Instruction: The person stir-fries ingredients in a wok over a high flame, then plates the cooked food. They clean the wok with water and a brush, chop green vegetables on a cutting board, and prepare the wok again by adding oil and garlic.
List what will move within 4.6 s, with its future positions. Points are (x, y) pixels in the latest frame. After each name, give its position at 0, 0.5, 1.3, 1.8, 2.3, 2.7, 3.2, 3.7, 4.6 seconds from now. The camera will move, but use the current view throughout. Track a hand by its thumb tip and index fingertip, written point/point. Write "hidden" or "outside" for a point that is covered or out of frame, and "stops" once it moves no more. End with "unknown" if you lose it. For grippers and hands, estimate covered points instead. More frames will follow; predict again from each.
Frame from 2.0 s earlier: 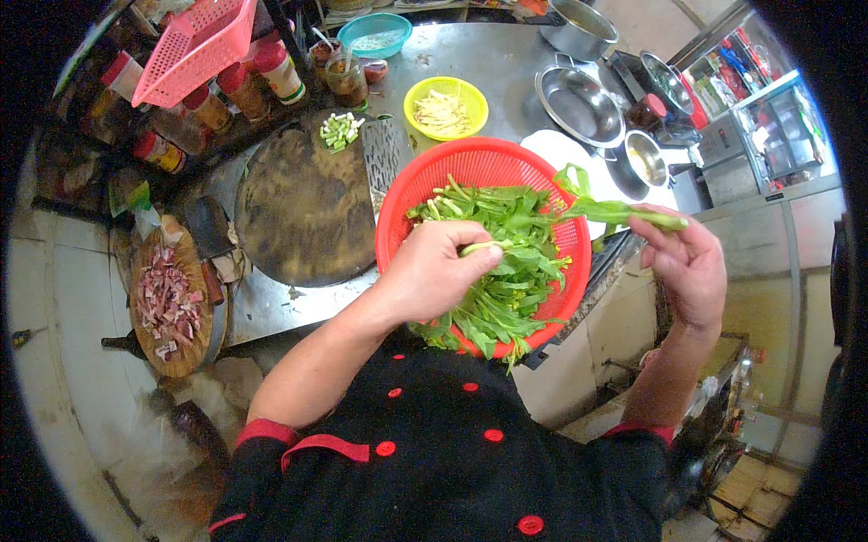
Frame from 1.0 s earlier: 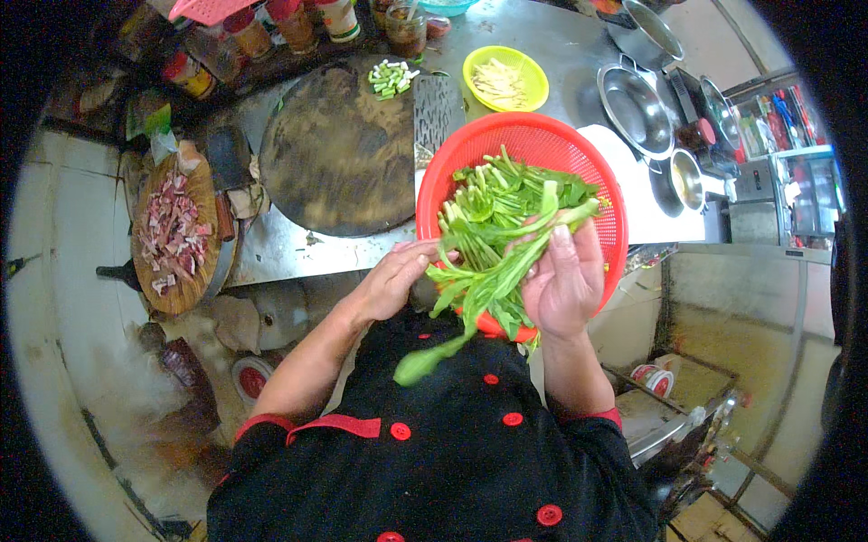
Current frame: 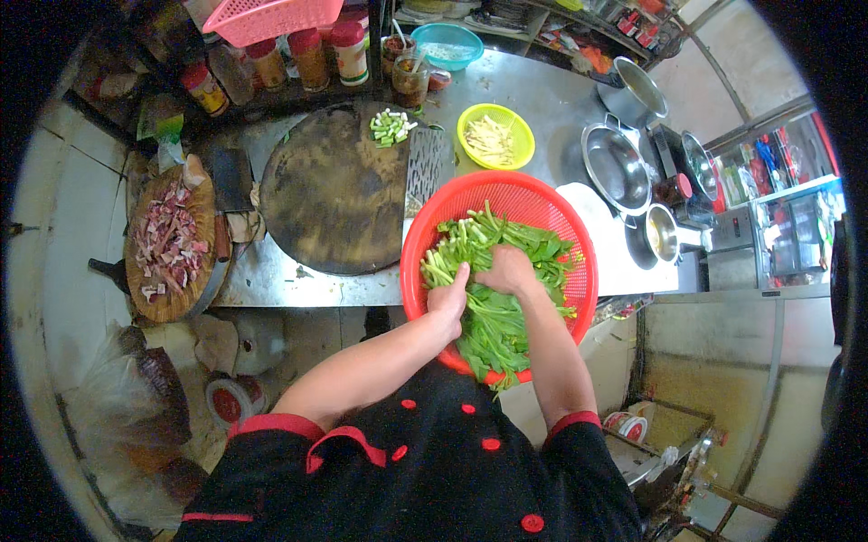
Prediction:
bunch of leafy greens: (486, 305) (486, 308) (526, 301) (503, 295) (497, 290) (497, 275) (461, 225) (256, 166) (312, 211)
left hand: (466, 266)/(457, 280) (472, 273)/(463, 268) (540, 327)/(506, 248) (496, 277)/(502, 246) (483, 251)/(485, 230) (463, 243)/(475, 220) (400, 165)/(431, 157) (260, 140)/(260, 99) (352, 206)/(341, 170)
right hand: (479, 281)/(496, 263) (474, 288)/(482, 275) (526, 337)/(524, 300) (528, 264)/(524, 245) (513, 252)/(515, 229) (582, 244)/(578, 227) (595, 213)/(614, 199) (249, 206)/(290, 132) (325, 203)/(325, 207)

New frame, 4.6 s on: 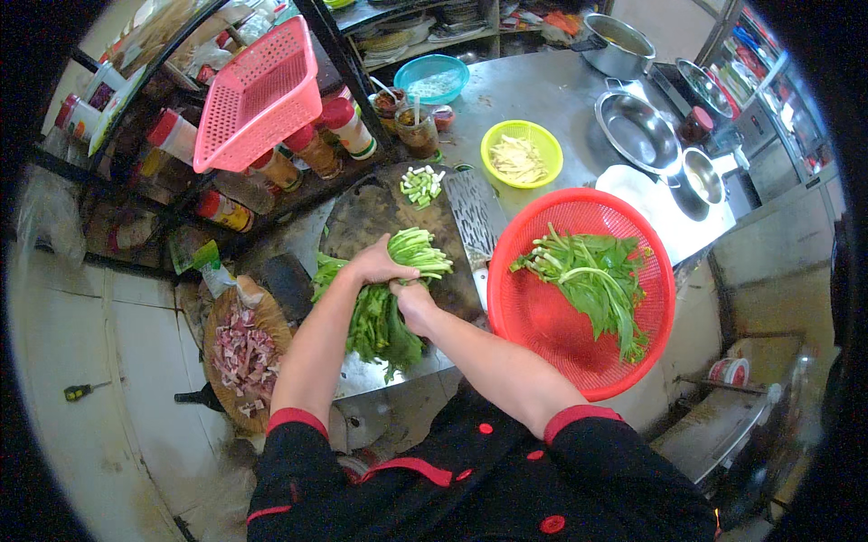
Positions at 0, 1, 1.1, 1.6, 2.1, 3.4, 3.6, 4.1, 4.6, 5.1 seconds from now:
bunch of leafy greens: (380, 291) (379, 297) (376, 292) (376, 292) (376, 292) (376, 292) (376, 292) (374, 302) (367, 308) (364, 311)
round red colander: (580, 294) (580, 294) (580, 294) (578, 292) (628, 397) hidden hidden hidden hidden hidden
steel cleaver: (472, 217) (472, 217) (472, 217) (472, 217) (472, 217) (478, 217) (493, 225) (430, 247) (418, 232) (416, 245)
metal cabinet door: hidden (690, 272) (690, 272) (671, 294) (693, 329) hidden hidden hidden hidden hidden
left hand: (416, 274)/(390, 240) (414, 278)/(380, 221) (409, 267)/(381, 213) (515, 351)/(514, 340) (569, 412)/(566, 401) (422, 295)/(392, 227) (418, 287)/(386, 230) (415, 293)/(391, 250) (409, 290)/(384, 257) (396, 294)/(373, 254)
right hand: (388, 280)/(389, 280) (681, 307)/(692, 301) (678, 343)/(682, 343) (586, 358)/(598, 351) (664, 411)/(670, 413) (478, 282)/(487, 250) (502, 287)/(511, 257) (477, 290)/(479, 285) (461, 274)/(466, 266) (448, 289)/(457, 280)

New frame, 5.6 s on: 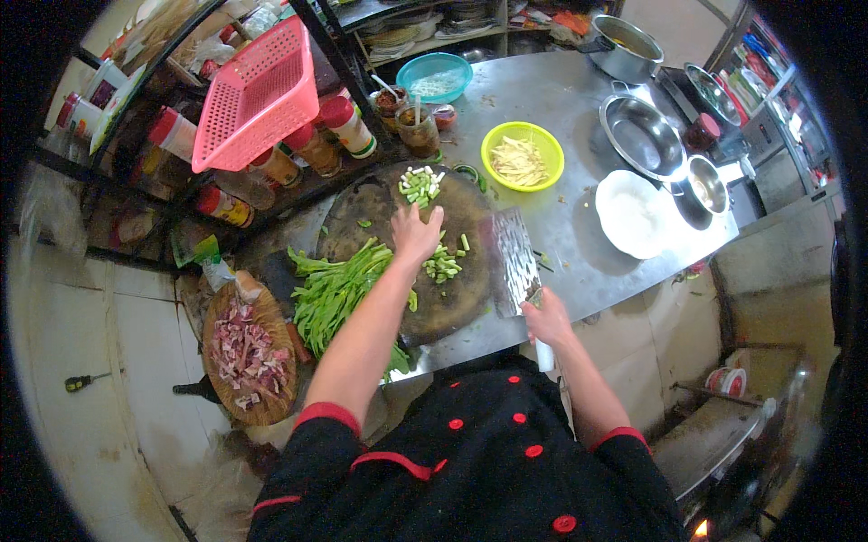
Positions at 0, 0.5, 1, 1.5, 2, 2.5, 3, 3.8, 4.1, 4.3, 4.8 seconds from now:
bunch of leafy greens: (339, 291) (339, 291) (339, 291) (339, 291) (339, 291) (359, 306) (385, 298) (387, 297) (391, 304) stops
steel cleaver: (514, 260) (467, 275) (647, 291) (756, 263) (753, 270) (608, 233) (444, 234) (392, 243) (395, 228) (385, 268) (379, 278)
cut stem ends: (443, 263) (450, 261) (657, 268) (763, 258) hidden hidden hidden hidden hidden hidden hidden
left hand: (441, 215)/(411, 207) (454, 259)/(444, 245) (642, 275)/(648, 254) (757, 247)/(754, 242) (674, 294)/(668, 289) (389, 312)/(352, 244) (427, 277)/(375, 242) (420, 285)/(383, 253) (383, 265)/(353, 247) (385, 300)/(349, 278) (420, 319)/(365, 289)
right hand: (523, 303)/(527, 301) (477, 316)/(484, 308) (635, 334)/(638, 330) (743, 287)/(744, 287) (736, 297)/(737, 298) (629, 297)/(632, 284) (493, 280)/(494, 261) (436, 265)/(439, 251) (452, 267)/(455, 249) (449, 297)/(451, 277) (432, 290)/(434, 277)

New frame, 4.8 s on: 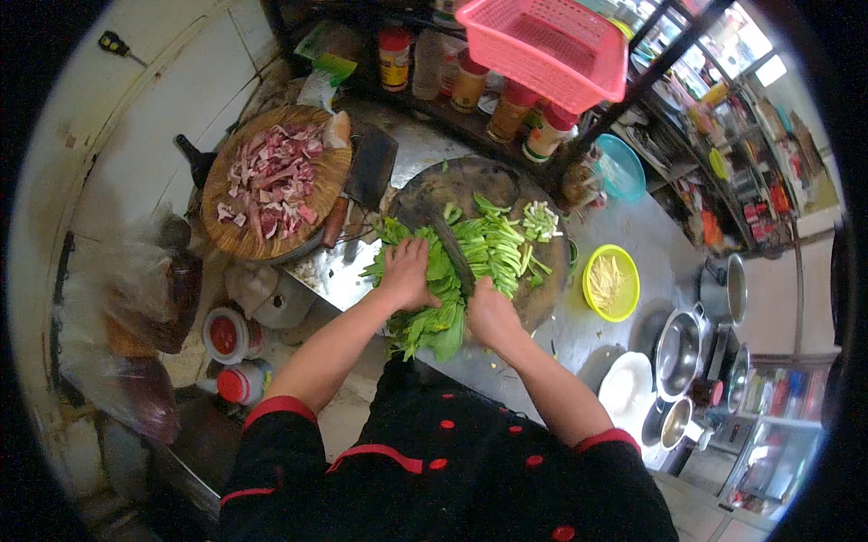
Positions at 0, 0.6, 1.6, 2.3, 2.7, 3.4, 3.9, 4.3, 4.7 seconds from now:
bunch of leafy greens: (441, 278) (449, 289) (549, 320) (549, 320) (549, 320) (549, 320) hidden hidden hidden
steel cleaver: (450, 248) (478, 241) (569, 366) hidden hidden hidden hidden hidden hidden
left hand: (436, 304)/(422, 239) (430, 295)/(424, 220) (521, 439)/(527, 432) outside outside outside outside outside outside
right hand: (474, 299)/(484, 292) (498, 303)/(511, 293) (533, 475)/(540, 471) outside outside outside outside outside outside

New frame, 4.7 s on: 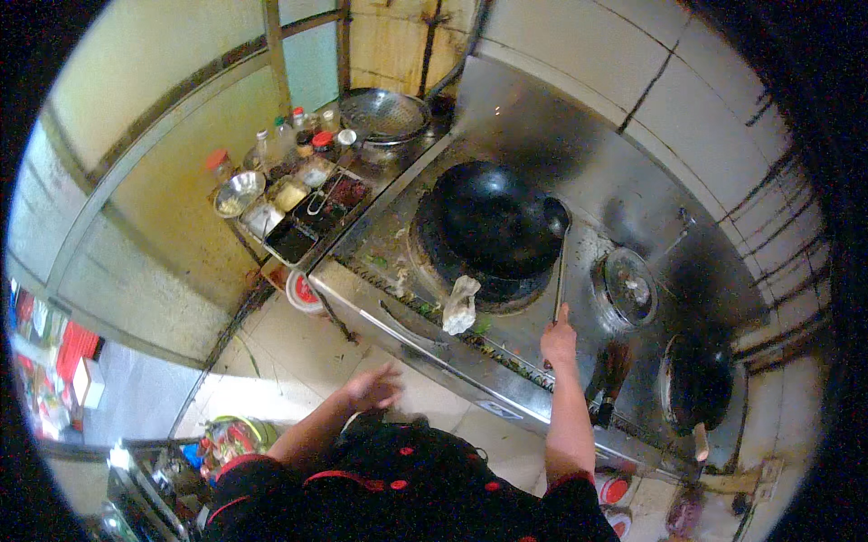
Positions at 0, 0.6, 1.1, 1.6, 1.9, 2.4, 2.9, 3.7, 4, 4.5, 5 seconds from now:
long steel ladle: (562, 264) (488, 260) (428, 387) (361, 393) (318, 315) (301, 293) (290, 288) (237, 292) (224, 279) (476, 260) (541, 229)
red and white bucket lid: (305, 291) (305, 291) (305, 291) (305, 287) (260, 268) (245, 302) (249, 304) (260, 291) (257, 297) (282, 287) (294, 286)
left hand: (386, 363)/(402, 375) (308, 461)/(310, 472) (298, 342)/(297, 339) (311, 321)/(313, 317) (259, 296)/(261, 290) (244, 331)/(247, 329) (247, 333)/(249, 332) (243, 326)/(247, 322) (237, 331)/(240, 328) (278, 307)/(278, 303) (315, 320)/(308, 322)
right hand: (541, 325)/(553, 305) (541, 324)/(541, 300) (425, 467)/(431, 466) (365, 460)/(372, 462) (328, 386)/(338, 377) (319, 334)/(328, 326) (316, 327)/(318, 324) (280, 357)/(283, 346) (280, 379)/(286, 362) (490, 359)/(514, 334) (533, 321)/(554, 292)

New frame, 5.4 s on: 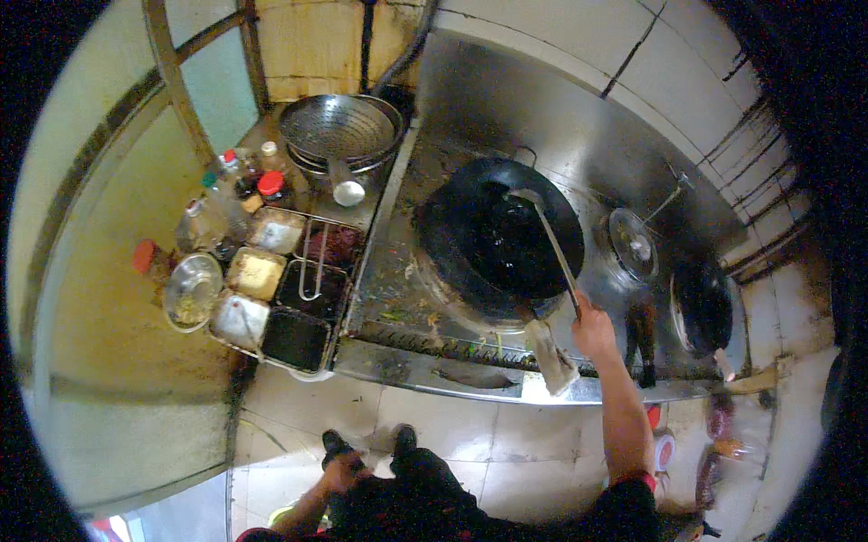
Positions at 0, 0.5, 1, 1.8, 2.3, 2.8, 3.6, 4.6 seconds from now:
long steel ladle: (553, 244) (472, 221) (204, 320) (213, 317) (218, 313) (158, 348) (158, 400) (168, 394)
small metal seasoning spoon: (248, 329) (248, 329) (248, 329) (248, 329) (248, 329) (248, 329) (263, 337) (252, 307)
left hand: (371, 470)/(365, 453) (248, 412)/(245, 407) (213, 319)/(215, 319) (196, 325)/(200, 330) (240, 358)/(258, 360) (167, 402)/(178, 391) (147, 471)/(163, 460) (154, 466)/(170, 454)
right hand: (578, 322)/(577, 292) (519, 403)/(531, 351) (266, 387)/(245, 355) (260, 383)/(263, 351) (263, 394)/(262, 359) (267, 354)/(288, 343) (292, 338)/(292, 339) (287, 330)/(289, 321)

